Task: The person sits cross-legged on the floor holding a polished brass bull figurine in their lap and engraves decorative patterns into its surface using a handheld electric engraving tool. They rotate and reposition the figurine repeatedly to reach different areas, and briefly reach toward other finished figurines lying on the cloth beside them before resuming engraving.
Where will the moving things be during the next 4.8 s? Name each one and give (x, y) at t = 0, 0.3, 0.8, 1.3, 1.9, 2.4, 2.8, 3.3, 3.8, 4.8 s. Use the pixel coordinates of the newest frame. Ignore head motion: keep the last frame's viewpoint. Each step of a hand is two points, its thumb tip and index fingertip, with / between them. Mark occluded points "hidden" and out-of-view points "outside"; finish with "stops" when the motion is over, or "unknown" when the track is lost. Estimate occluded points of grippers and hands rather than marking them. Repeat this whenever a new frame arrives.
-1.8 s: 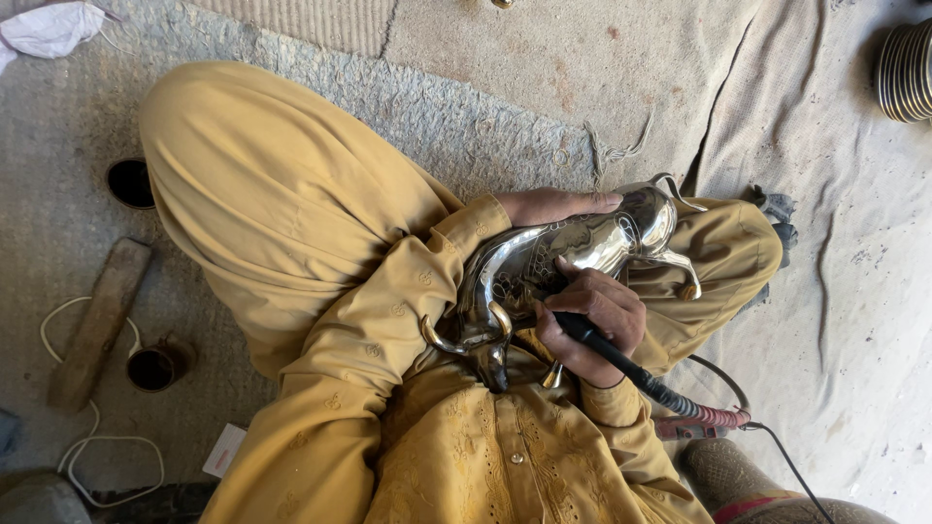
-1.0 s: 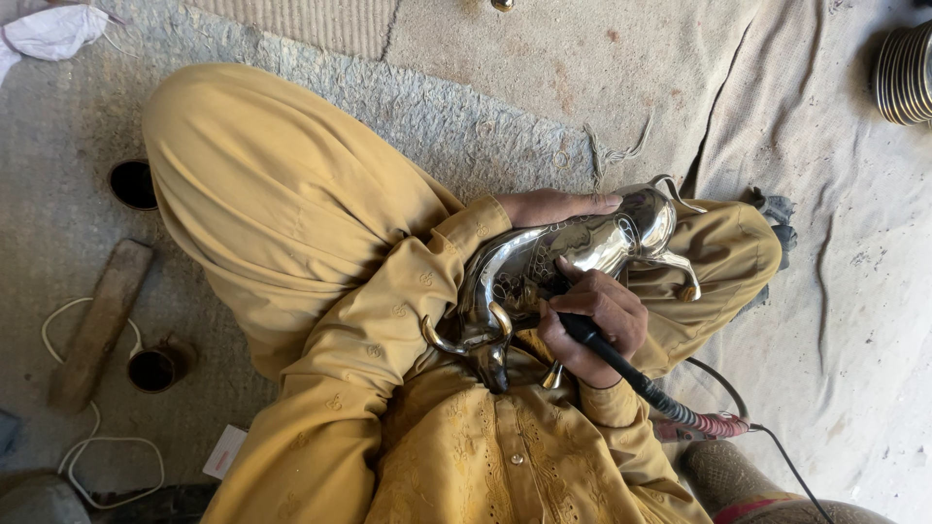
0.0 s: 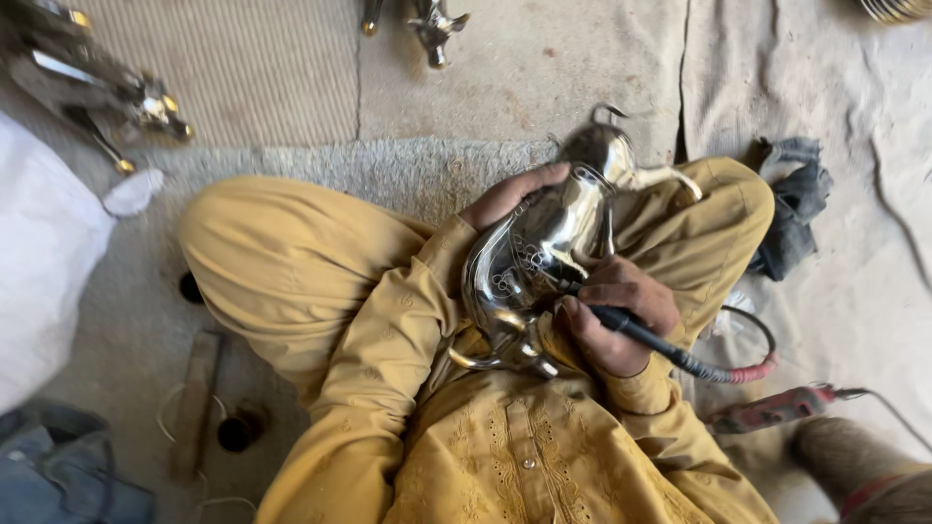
polished brass bull figurine with long horns: (546, 243) (554, 254) (569, 282) (596, 170) (552, 136) (553, 155) (552, 152) (549, 150) stops
black engraving pen with flexible shaft: (633, 329) (687, 338) (698, 369) (689, 261) (571, 190) (562, 203) (557, 198) (552, 197) (553, 204) (544, 207)
left hand: (558, 170)/(581, 187) (563, 171)/(597, 191) (560, 234)/(611, 253) (579, 110)/(634, 136) (533, 94)/(574, 103) (529, 116)/(563, 125) (527, 112)/(563, 125) stops
right hand: (573, 297)/(586, 297) (623, 305)/(637, 306) (633, 334)/(644, 334) (625, 217)/(640, 221) (519, 158)/(539, 153) (516, 162)/(531, 159) (511, 157)/(524, 152) (499, 160)/(513, 154) (502, 167)/(518, 163) (488, 178)/(502, 171)

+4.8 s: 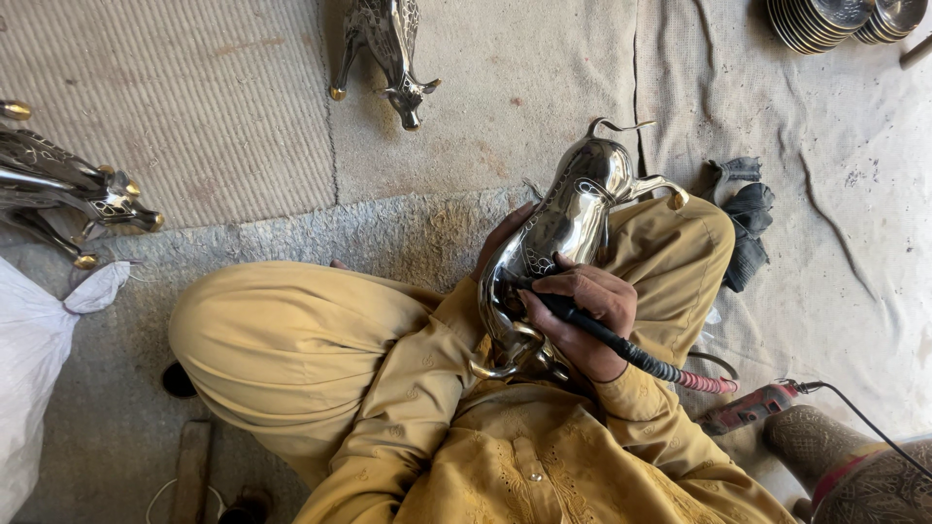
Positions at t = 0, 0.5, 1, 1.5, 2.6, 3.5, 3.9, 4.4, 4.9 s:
polished brass bull figurine with long horns: (556, 239) (555, 237) (556, 240) (554, 241) (569, 273) (572, 272) (554, 278) (593, 290) (603, 290)
black engraving pen with flexible shaft: (585, 322) (588, 328) (581, 330) (581, 333) (745, 375) (726, 301) (731, 319) (767, 363) (745, 346)
left hand: (529, 202)/(567, 210) (525, 203)/(566, 214) (527, 205)/(566, 214) (525, 208)/(564, 215) (526, 278)/(548, 243) (580, 244)/(535, 216) (587, 223)/(562, 247) (610, 225)/(586, 255) (618, 231)/(595, 256)
right hand: (525, 293)/(540, 287) (530, 298)/(546, 296) (522, 301)/(536, 298) (521, 310)/(535, 305) (716, 323)/(726, 334) (692, 255)/(706, 260) (691, 277)/(706, 279) (732, 325)/(747, 328) (701, 310)/(716, 315)

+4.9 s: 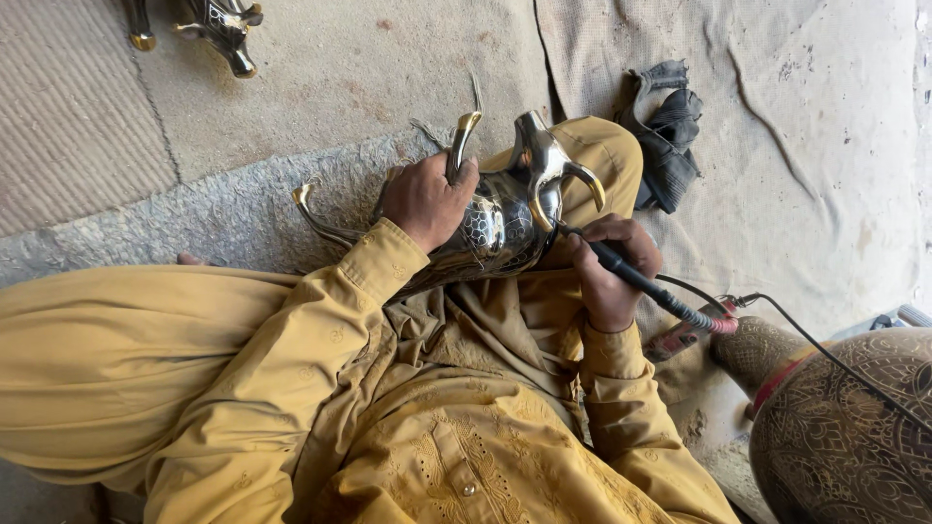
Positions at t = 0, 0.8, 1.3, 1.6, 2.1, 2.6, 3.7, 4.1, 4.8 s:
black engraving pen with flexible shaft: (623, 271) (625, 272) (615, 290) (606, 300) (595, 312) (593, 314) (595, 306) (602, 309) (604, 304)
right hand: (575, 237)/(591, 240) (574, 242)/(589, 247) (566, 260)/(580, 266) (555, 269)/(566, 272) (552, 277)/(569, 283) (547, 278)/(564, 285) (550, 269)/(566, 276) (559, 269)/(575, 278) (566, 263)/(581, 273)

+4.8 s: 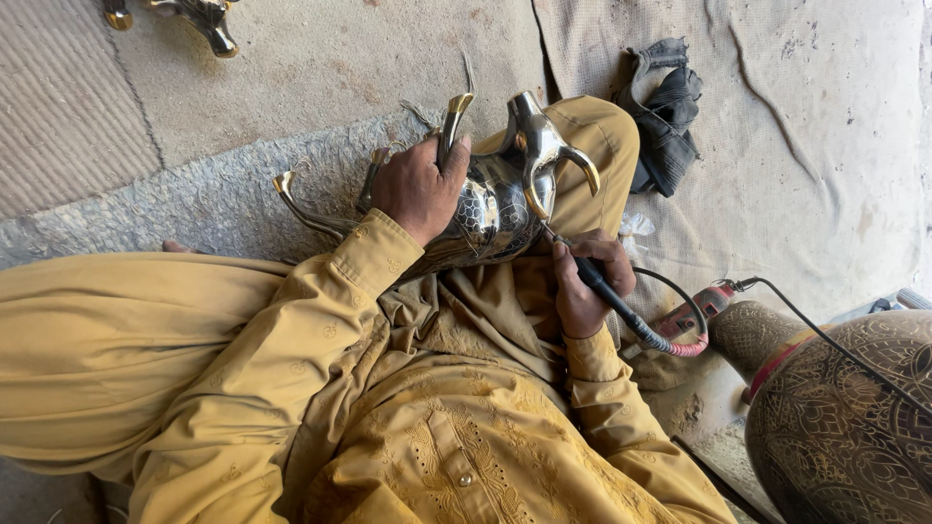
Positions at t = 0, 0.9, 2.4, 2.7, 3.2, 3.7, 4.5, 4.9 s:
right hand: (560, 243)/(576, 253) (565, 238)/(582, 246) (555, 240)/(569, 248) (555, 237)/(572, 244) (555, 236)/(574, 245) (561, 237)/(581, 246) (552, 232)/(570, 240) (539, 241)/(560, 247)

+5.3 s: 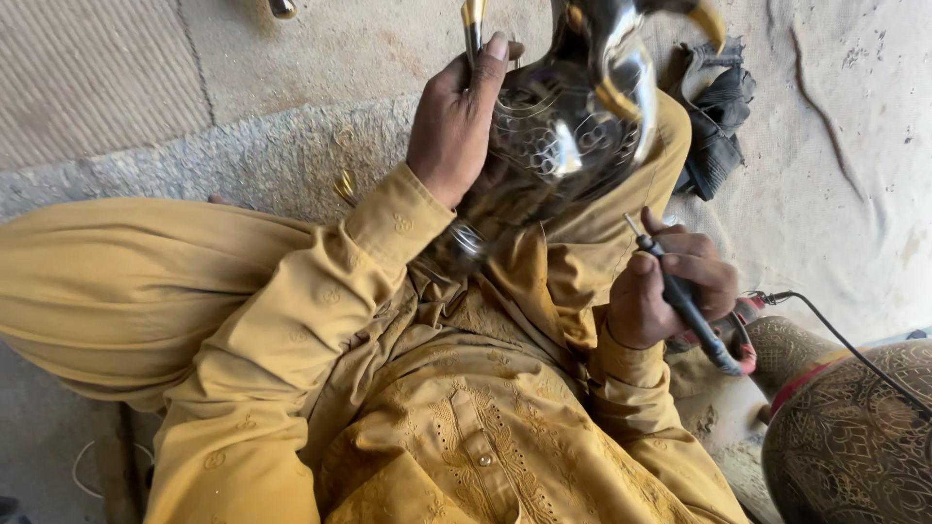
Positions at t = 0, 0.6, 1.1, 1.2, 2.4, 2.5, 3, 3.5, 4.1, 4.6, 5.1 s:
polished brass bull figurine with long horns: (539, 146) (539, 176) (533, 156) stops
black engraving pen with flexible shaft: (679, 295) (635, 225) (633, 175) (632, 173) (642, 173) (642, 174) (633, 169) (639, 173) (637, 167) (643, 170) (646, 180)
left hand: (490, 57)/(517, 60) (494, 148)/(495, 122) (503, 136)/(491, 111) (503, 138)/(491, 113) (504, 134)/(495, 103) (502, 139)/(493, 108) (502, 137)/(493, 106) (505, 135)/(494, 104) (506, 132)/(495, 101) (506, 139)/(494, 111) (508, 133)/(498, 102)
right hand: (650, 250)/(677, 259) (597, 178)/(624, 183) (585, 113)/(605, 124) (586, 111)/(605, 123) (603, 112)/(619, 125) (600, 111)/(616, 124) (589, 106)/(608, 120) (596, 111)/(615, 126) (587, 107)/(604, 120) (602, 102)/(617, 119) (607, 112)/(623, 128)

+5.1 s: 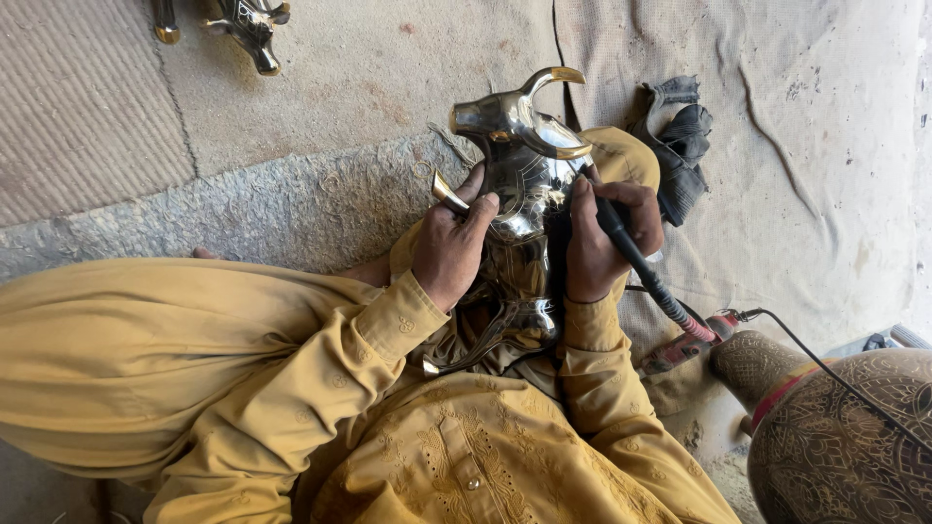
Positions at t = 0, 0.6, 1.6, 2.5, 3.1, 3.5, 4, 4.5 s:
black engraving pen with flexible shaft: (623, 240) (611, 236) (609, 241) (626, 236) (618, 260) (615, 250) (620, 250) (624, 247)
right hand: (584, 179)/(599, 193) (560, 185)/(577, 192) (557, 195)/(574, 199) (581, 179)/(596, 189) (572, 205)/(589, 217) (566, 200)/(580, 208) (572, 197)/(586, 208) (576, 201)/(590, 210)

